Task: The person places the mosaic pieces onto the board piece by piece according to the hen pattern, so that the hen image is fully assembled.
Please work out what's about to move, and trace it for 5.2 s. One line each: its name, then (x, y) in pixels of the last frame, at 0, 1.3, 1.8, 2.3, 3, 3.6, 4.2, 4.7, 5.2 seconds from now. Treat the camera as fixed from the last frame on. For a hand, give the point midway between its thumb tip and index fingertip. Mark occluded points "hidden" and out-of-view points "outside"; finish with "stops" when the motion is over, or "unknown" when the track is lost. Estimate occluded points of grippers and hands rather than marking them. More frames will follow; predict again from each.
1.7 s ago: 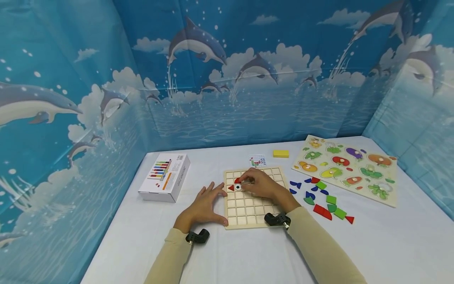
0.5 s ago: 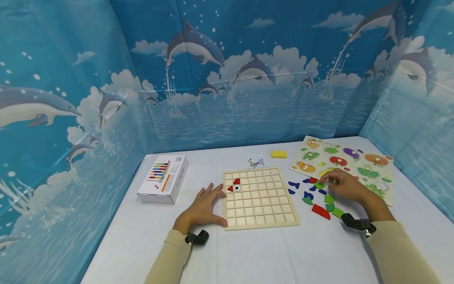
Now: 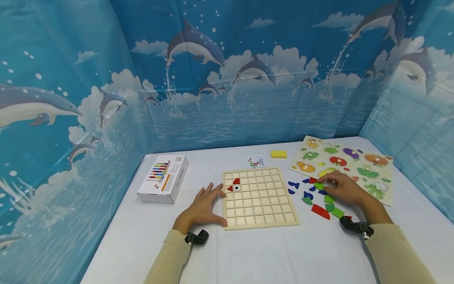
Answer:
light green square tile: (319, 186) (319, 186) (316, 182) (307, 177) (273, 169) (245, 181) (238, 193) stops
right hand: (327, 185) (328, 186) (325, 184) (317, 177) (283, 170) (256, 182) (249, 194) stops

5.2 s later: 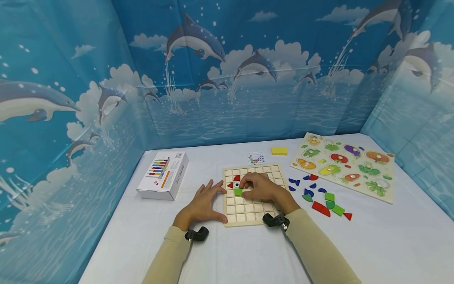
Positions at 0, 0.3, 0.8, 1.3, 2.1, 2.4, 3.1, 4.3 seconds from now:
right hand: (248, 192) (248, 192) (264, 185) (303, 190) (339, 198) stops

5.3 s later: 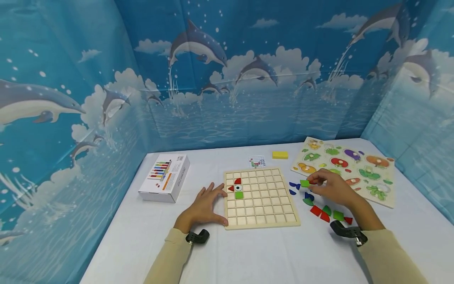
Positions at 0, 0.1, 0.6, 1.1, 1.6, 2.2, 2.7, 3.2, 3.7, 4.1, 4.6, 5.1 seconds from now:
light green square tile: (305, 183) (299, 183) (269, 184) (246, 197) (240, 201) stops
right hand: (315, 185) (309, 184) (278, 185) (255, 197) (250, 202) (250, 202) (250, 203) (250, 203) (250, 203) (250, 202) (250, 202) (264, 189)

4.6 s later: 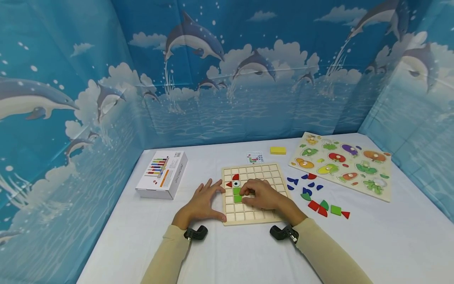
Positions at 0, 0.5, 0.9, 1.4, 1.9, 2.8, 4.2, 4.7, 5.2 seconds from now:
right hand: (248, 198) (262, 186) (293, 174) (321, 176) (320, 178) (320, 179) (312, 195) stops

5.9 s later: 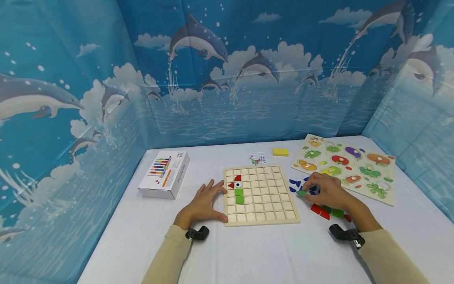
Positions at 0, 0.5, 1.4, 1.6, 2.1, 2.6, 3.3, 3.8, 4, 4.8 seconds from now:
dark green quarter-circle tile: (302, 194) (278, 193) (242, 206) stops
right hand: (310, 195) (286, 195) (252, 208) (250, 210) (250, 210) (250, 210) (252, 208) (292, 199) (309, 197) (346, 214)

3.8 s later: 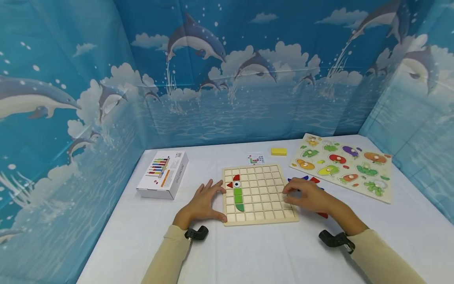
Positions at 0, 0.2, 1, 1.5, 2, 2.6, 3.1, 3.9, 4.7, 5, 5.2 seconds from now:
light green square tile: (337, 212) (337, 212) (336, 210) (334, 209) (333, 207) (321, 198) (292, 190) (250, 205) stops
right hand: (290, 198) (308, 196) (344, 213) (344, 212) (342, 210) (329, 200) (301, 193) (260, 208) stops

